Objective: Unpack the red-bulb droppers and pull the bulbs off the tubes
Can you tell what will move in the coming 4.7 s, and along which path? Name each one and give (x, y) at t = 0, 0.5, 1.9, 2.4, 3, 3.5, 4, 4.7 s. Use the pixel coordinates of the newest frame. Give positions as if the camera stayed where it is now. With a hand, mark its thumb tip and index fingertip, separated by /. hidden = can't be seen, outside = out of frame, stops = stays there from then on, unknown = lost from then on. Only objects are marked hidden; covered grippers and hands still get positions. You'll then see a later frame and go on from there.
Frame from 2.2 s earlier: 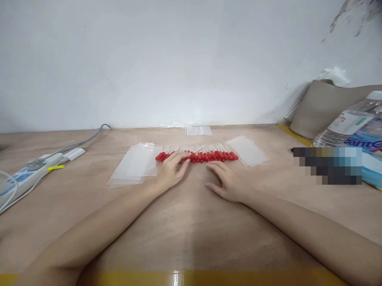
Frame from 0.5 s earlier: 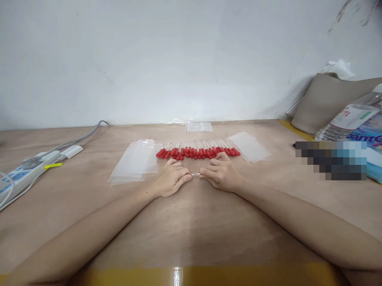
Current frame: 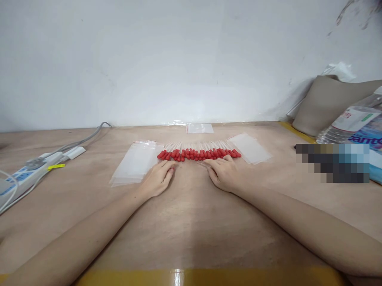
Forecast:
clear dropper tube: (202, 162) (201, 171) hidden hidden hidden hidden (203, 174) (203, 174)
red dropper bulb: hidden hidden (192, 167) (197, 174) hidden hidden (164, 168) hidden
clear dropper tube: hidden hidden (207, 167) (202, 174) (201, 181) (210, 161) (208, 168) (206, 174)
left hand: (173, 169)/(178, 165) (177, 173)/(174, 170) (185, 169)/(191, 165) (198, 175)/(200, 173) (194, 180)/(195, 185) (168, 161)/(174, 155) (172, 165)/(171, 166) (190, 150)/(187, 147)
right hand: (210, 167)/(205, 163) (200, 184)/(200, 174) (206, 173)/(202, 163) (204, 176)/(204, 175) (204, 182)/(203, 178) (220, 165)/(215, 159) (213, 170)/(212, 171) (209, 168)/(209, 166)

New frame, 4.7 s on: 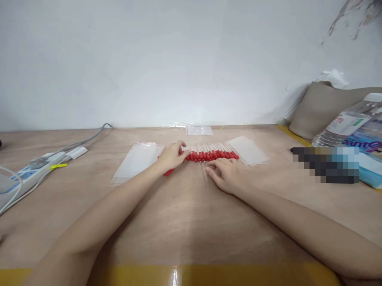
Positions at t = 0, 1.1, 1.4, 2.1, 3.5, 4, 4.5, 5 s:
red dropper bulb: (185, 155) (189, 173) (193, 179) hidden hidden hidden (165, 169) (165, 169)
clear dropper tube: (188, 148) (202, 174) (199, 179) (206, 175) hidden hidden hidden hidden
red dropper bulb: hidden hidden hidden hidden (174, 152) (195, 175) (197, 179) (194, 183)
clear dropper tube: hidden hidden hidden hidden (184, 144) (207, 175) (202, 180) (200, 184)
left hand: (189, 151)/(187, 149) (190, 177)/(193, 169) (195, 179)/(195, 178) (180, 177)/(180, 181) (174, 154)/(171, 155) (192, 178)/(192, 173) (198, 180)/(196, 178) (196, 184)/(192, 188)
right hand: (208, 169)/(208, 167) (205, 176)/(202, 173) (203, 180)/(202, 179) (216, 177)/(209, 174) (202, 184)/(202, 171) (205, 176)/(204, 173) (204, 180)/(201, 179) (205, 184)/(202, 182)

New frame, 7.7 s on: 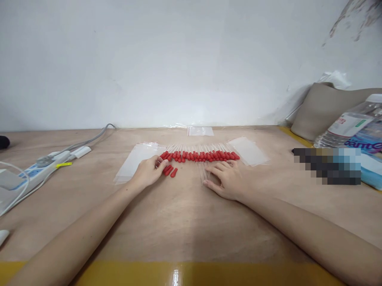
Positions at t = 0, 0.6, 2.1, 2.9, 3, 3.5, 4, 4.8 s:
red dropper bulb: (164, 155) (163, 152) hidden (159, 166) (159, 169) stops
clear dropper tube: hidden (171, 145) (210, 177) (204, 169) (204, 172) hidden hidden hidden
red dropper bulb: hidden hidden hidden hidden (164, 156) (164, 155) (189, 171) (193, 181)
clear dropper tube: hidden hidden hidden hidden hidden (170, 148) (204, 171) (200, 182)
left hand: (168, 161)/(164, 165) (163, 150)/(160, 154) (186, 177)/(183, 184) (166, 160)/(164, 160) (162, 156)/(162, 158) (161, 154)/(160, 157) (187, 172)/(188, 171) (194, 180)/(191, 184)
right hand: (206, 181)/(206, 171) (206, 181)/(206, 170) (212, 176)/(209, 176) (202, 174)/(201, 170) (199, 179)/(200, 171) (199, 179)/(200, 170) (208, 173)/(210, 157) (201, 183)/(202, 183)

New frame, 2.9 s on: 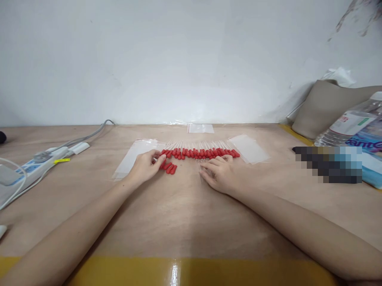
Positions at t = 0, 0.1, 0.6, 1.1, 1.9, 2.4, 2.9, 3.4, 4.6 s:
red dropper bulb: hidden (164, 153) (164, 152) (188, 168) (193, 178) (152, 151) (154, 166) stops
clear dropper tube: hidden hidden (170, 145) (204, 168) (200, 179) (206, 160) (207, 169) hidden hidden
red dropper bulb: hidden hidden hidden hidden hidden hidden (163, 153) (163, 153) (193, 173)
clear dropper tube: hidden hidden hidden hidden hidden hidden hidden (169, 145) (201, 173)
left hand: (166, 157)/(164, 157) (161, 153)/(161, 155) (161, 151)/(160, 154) (186, 170)/(187, 168) (194, 177)/(191, 181) (160, 150)/(158, 149) (159, 154)/(153, 157) (163, 152)/(160, 156) (196, 178)/(198, 170)
right hand: (201, 171)/(201, 167) (199, 176)/(199, 169) (199, 176)/(200, 167) (208, 171)/(210, 154) (200, 181)/(201, 180) (215, 165)/(210, 161) (202, 176)/(203, 170) (199, 182)/(201, 172) (203, 174)/(201, 173)

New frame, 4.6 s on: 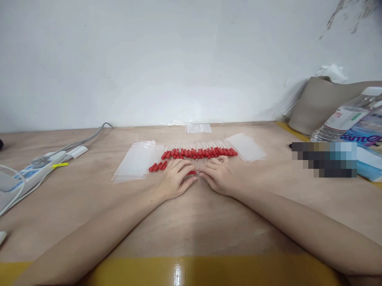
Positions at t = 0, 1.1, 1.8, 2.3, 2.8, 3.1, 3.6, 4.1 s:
red dropper bulb: (192, 172) hidden (154, 165) stops
clear dropper tube: (200, 172) (205, 165) (206, 170) hidden hidden hidden hidden hidden
red dropper bulb: hidden hidden (165, 155) (164, 155) (160, 146) (190, 164) (195, 169) (195, 172)
clear dropper tube: hidden hidden hidden (169, 148) (168, 136) (203, 158) (206, 169) (200, 174)
left hand: (195, 178)/(196, 169) (171, 159)/(172, 168) (157, 154)/(154, 161) (164, 154)/(161, 157) (157, 148)/(157, 149) (184, 166)/(185, 166) (192, 174)/(193, 167) (196, 174)/(196, 174)
right hand: (201, 174)/(199, 173) (210, 166)/(205, 164) (200, 175)/(201, 169) (199, 179)/(202, 169) (209, 183)/(216, 172) (209, 171)/(212, 150) (208, 170)/(207, 171) (202, 175)/(203, 175)

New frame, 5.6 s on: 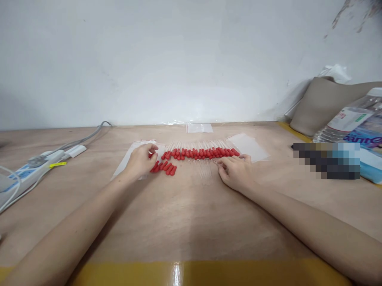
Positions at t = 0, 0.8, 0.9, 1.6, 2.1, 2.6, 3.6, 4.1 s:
red dropper bulb: (151, 156) (156, 164) (156, 164) (156, 164) hidden hidden hidden hidden
red dropper bulb: (164, 156) (164, 156) (164, 156) (159, 151) (160, 149) (191, 171) (194, 180) (159, 160)
clear dropper tube: hidden (170, 146) (170, 146) (166, 142) (168, 140) (206, 172) (203, 180) (217, 156)
left hand: (156, 154)/(158, 149) (156, 150)/(154, 154) (156, 150)/(154, 154) (157, 152)/(155, 155) (157, 151)/(155, 153) (185, 175)/(184, 175) (196, 181)/(193, 184) (165, 157)/(167, 158)
right hand: (223, 165)/(219, 165) (208, 179)/(210, 166) (208, 177)/(210, 165) (207, 179)/(209, 166) (208, 179)/(209, 166) (210, 174)/(208, 162) (206, 179)/(204, 179) (226, 160)/(220, 156)

